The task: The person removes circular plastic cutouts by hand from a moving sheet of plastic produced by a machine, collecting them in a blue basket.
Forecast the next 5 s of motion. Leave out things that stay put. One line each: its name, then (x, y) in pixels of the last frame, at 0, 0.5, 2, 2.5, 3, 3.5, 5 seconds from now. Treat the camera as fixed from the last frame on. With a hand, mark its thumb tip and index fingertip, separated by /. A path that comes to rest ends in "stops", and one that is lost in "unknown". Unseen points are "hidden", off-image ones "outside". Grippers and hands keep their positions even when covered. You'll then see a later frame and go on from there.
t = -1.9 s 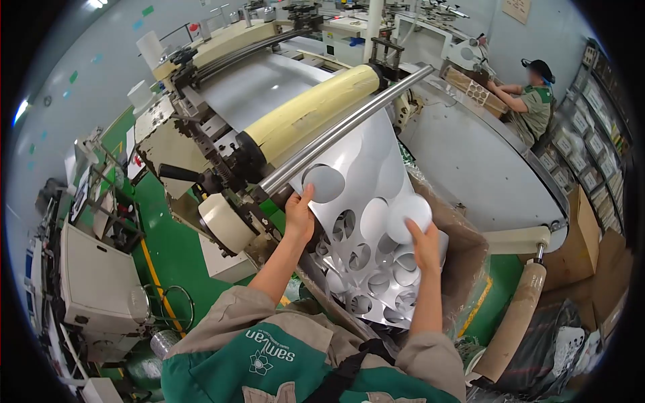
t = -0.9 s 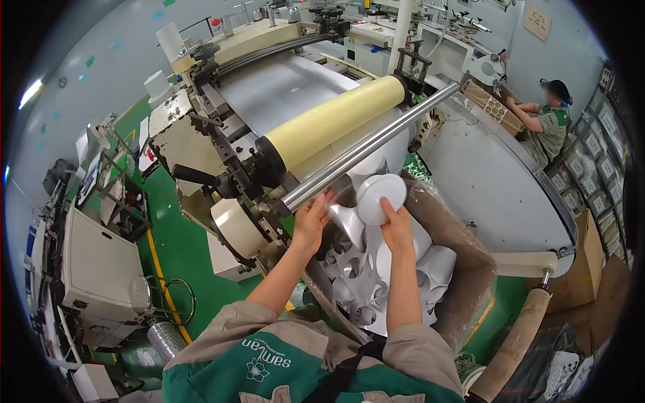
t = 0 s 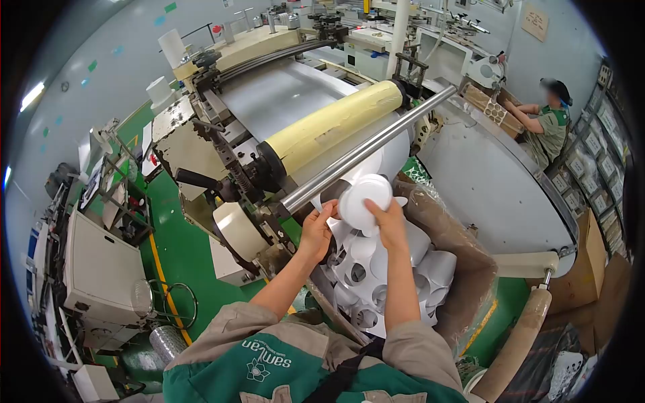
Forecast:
silvery plastic sheet with circular holes: (355, 234) (364, 228) (372, 206) (390, 196) (362, 200) (367, 237) (379, 186)
stack of white plastic discs: (366, 200) (361, 191) (410, 198) (350, 201) (392, 200) (370, 204) (341, 202)
left hand: (327, 205)/(335, 202) (329, 200)/(335, 197) (348, 222)/(354, 213) (323, 207)/(333, 203) (337, 219)/(340, 213) (327, 208)/(341, 206) (319, 204)/(326, 200)
right hand: (371, 202)/(371, 190) (363, 195)/(362, 185) (418, 196)/(417, 186) (353, 202)/(360, 187) (393, 204)/(398, 189) (377, 205)/(375, 199) (344, 200)/(344, 188)

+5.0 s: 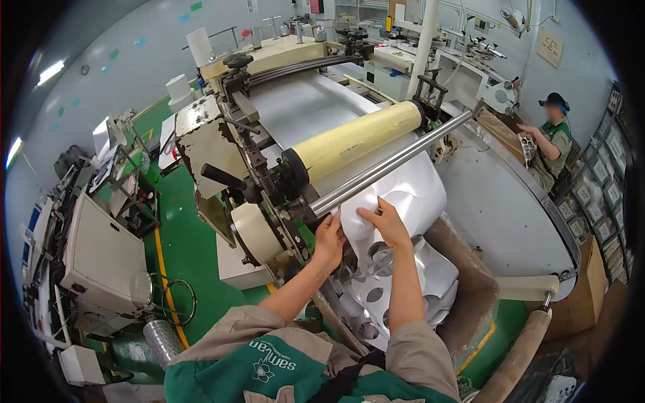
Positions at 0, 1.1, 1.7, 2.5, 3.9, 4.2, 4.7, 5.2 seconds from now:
silvery plastic sheet with circular holes: (395, 201) (378, 218) (408, 223) (379, 209) (381, 201) (394, 187) (377, 205) (396, 204)
stack of white plastic discs: (359, 214) (403, 221) (371, 211) (414, 264) (424, 214) (374, 203) (423, 222) (363, 216)
left hand: (337, 214)/(344, 211) (343, 216)/(351, 213) (347, 224)/(353, 221) (345, 208)/(349, 208) (353, 221)/(362, 216) (337, 207)/(343, 204) (348, 224)/(358, 222) (340, 219)/(347, 216)
right hand: (361, 212)/(362, 201) (408, 220)/(407, 211) (373, 214)/(376, 203) (419, 269)/(428, 248) (432, 215)/(429, 207) (377, 202)/(378, 195) (433, 219)/(431, 212) (364, 213)/(369, 205)

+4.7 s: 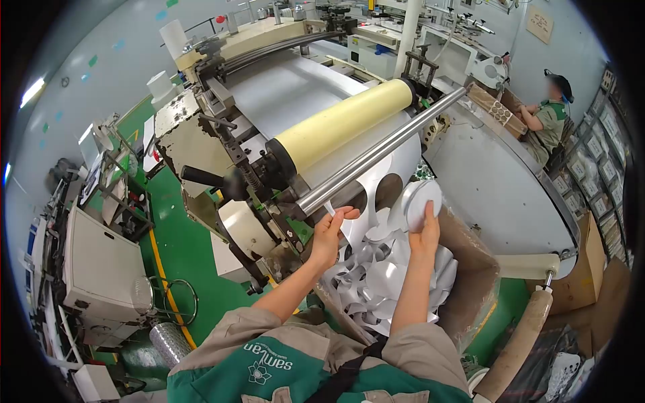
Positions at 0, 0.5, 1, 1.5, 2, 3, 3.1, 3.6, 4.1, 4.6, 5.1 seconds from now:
silvery plastic sheet with circular holes: (371, 191) (392, 188) (385, 198) (403, 187) (376, 200) (394, 181) (394, 185) (377, 198) (397, 197) (355, 208) (368, 195)
stack of white plastic discs: (420, 206) (357, 203) (421, 204) (366, 205) (411, 201) (368, 196) (361, 200) (415, 204) (369, 207) (380, 196) (420, 213)
left hand: (342, 213)/(352, 210) (333, 209)/(340, 204) (352, 233)/(363, 230) (337, 212)/(346, 210) (361, 243)/(360, 237) (336, 201)/(343, 198) (335, 207)/(342, 206) (342, 225)/(350, 224) (335, 212)/(343, 209) (331, 196)/(335, 192) (340, 212)/(348, 209)
right hand: (430, 202)/(428, 194) (357, 200)/(363, 191) (426, 204)/(427, 195) (371, 208)/(368, 199) (413, 201)/(413, 189) (370, 197)/(372, 189) (364, 199)/(362, 192) (421, 203)/(414, 194) (378, 208)/(372, 199) (383, 198)/(383, 187) (426, 214)/(420, 207)

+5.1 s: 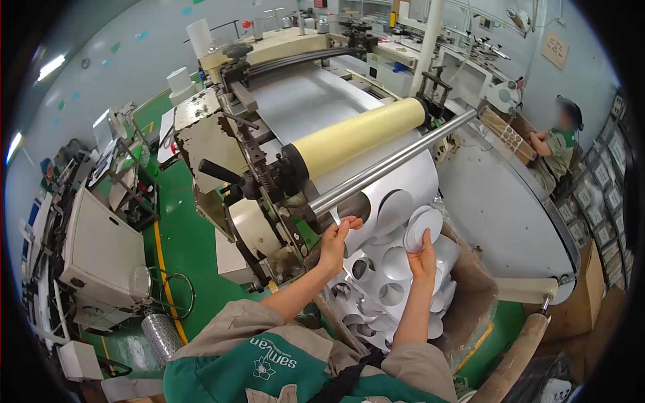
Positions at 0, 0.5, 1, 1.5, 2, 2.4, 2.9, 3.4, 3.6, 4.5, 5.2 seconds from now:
silvery plastic sheet with circular holes: (375, 207) (405, 203) (387, 208) (406, 205) (389, 214) (405, 209) (365, 211) (376, 210) (382, 209) (389, 208) (394, 216)
stack of white plastic discs: (423, 229) (368, 211) (423, 224) (372, 215) (420, 221) (372, 220) (407, 214) (413, 229) (429, 229) (420, 217) (432, 255)
left hand: (347, 220)/(355, 219) (343, 213)/(349, 218) (349, 228)/(357, 228) (344, 217)/(348, 222) (357, 240)/(357, 235) (345, 221)/(352, 225) (343, 203)/(347, 201) (346, 211)/(351, 209) (328, 187)/(336, 181) (344, 215)/(348, 213) (325, 175)/(333, 170)
right hand: (429, 230)/(424, 222) (372, 214)/(375, 205) (427, 226)/(423, 217) (376, 213)/(377, 204) (424, 224)/(425, 213) (375, 221)/(372, 214) (411, 218)/(411, 206) (418, 231)/(411, 225) (434, 232)/(430, 222) (423, 218)/(421, 209) (440, 256)/(434, 247)

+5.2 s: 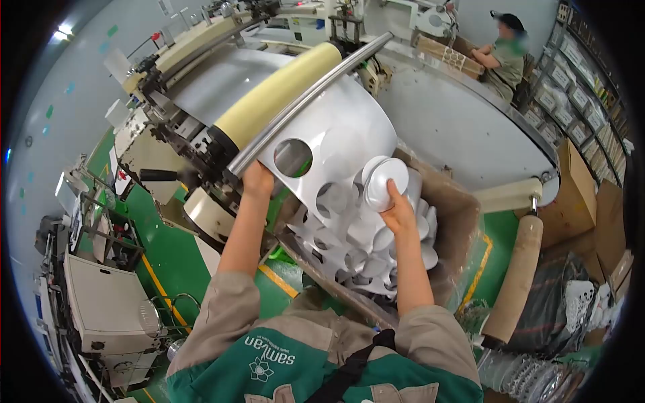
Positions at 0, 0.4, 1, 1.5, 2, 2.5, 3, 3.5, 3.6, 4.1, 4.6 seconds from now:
silvery plastic sheet with circular holes: (333, 156) (355, 137) (289, 140) (363, 177) (366, 194) (338, 171) (331, 158) (314, 191) (309, 143) (317, 167) (317, 165)
stack of white plastic discs: (385, 182) (330, 168) (380, 340) (367, 383) (383, 384) hidden hidden hidden hidden hidden hidden
stack of white plastic discs: hidden hidden hidden hidden hidden (352, 205) (354, 194) (317, 160) (322, 165) (408, 171) (373, 183)
left hand: (252, 141)/(260, 134) (284, 166)/(290, 158) (287, 159)/(297, 152) (328, 194)/(332, 183) (313, 185)/(311, 176) (337, 215)/(339, 213) (340, 209)/(342, 205) (290, 173)/(296, 175) (304, 183)/(308, 187) (290, 166)/(286, 162) (289, 170)/(294, 168)
right hand: (393, 181)/(386, 174) (332, 170)/(340, 165) (381, 345)/(385, 335) (367, 387)/(368, 384) (372, 377)/(369, 377) (356, 210)/(358, 208) (356, 199)/(361, 184) (318, 166)/(319, 154) (321, 169)/(321, 158) (407, 172)/(405, 174) (376, 187)/(375, 182)

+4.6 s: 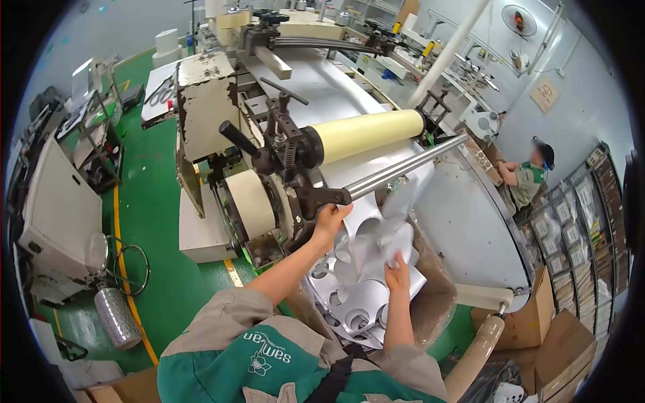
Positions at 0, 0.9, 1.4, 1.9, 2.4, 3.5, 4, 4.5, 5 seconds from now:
silvery plastic sheet with circular holes: (373, 214) (368, 219) (372, 217) (358, 232) (365, 244) (365, 178) (367, 221) (377, 212) (377, 211)
stack of white plastic discs: (398, 247) (399, 206) (420, 223) (376, 194) (400, 214) (426, 243) (392, 224) (340, 292) (387, 315)
left hand: (349, 206)/(350, 205) (348, 192)/(347, 196) (341, 195)/(344, 190) (345, 202)/(347, 209) (342, 171)/(346, 177) (338, 170)/(346, 173) (340, 188)/(345, 183) (352, 208)/(355, 202) (348, 212)/(349, 209)
right hand: (401, 251)/(399, 246) (401, 209)/(400, 202) (421, 226)/(416, 224) (368, 202)/(369, 196) (406, 216)/(400, 212) (426, 247)/(428, 237) (396, 233)/(391, 227) (343, 293)/(343, 294) (379, 318)/(387, 315)

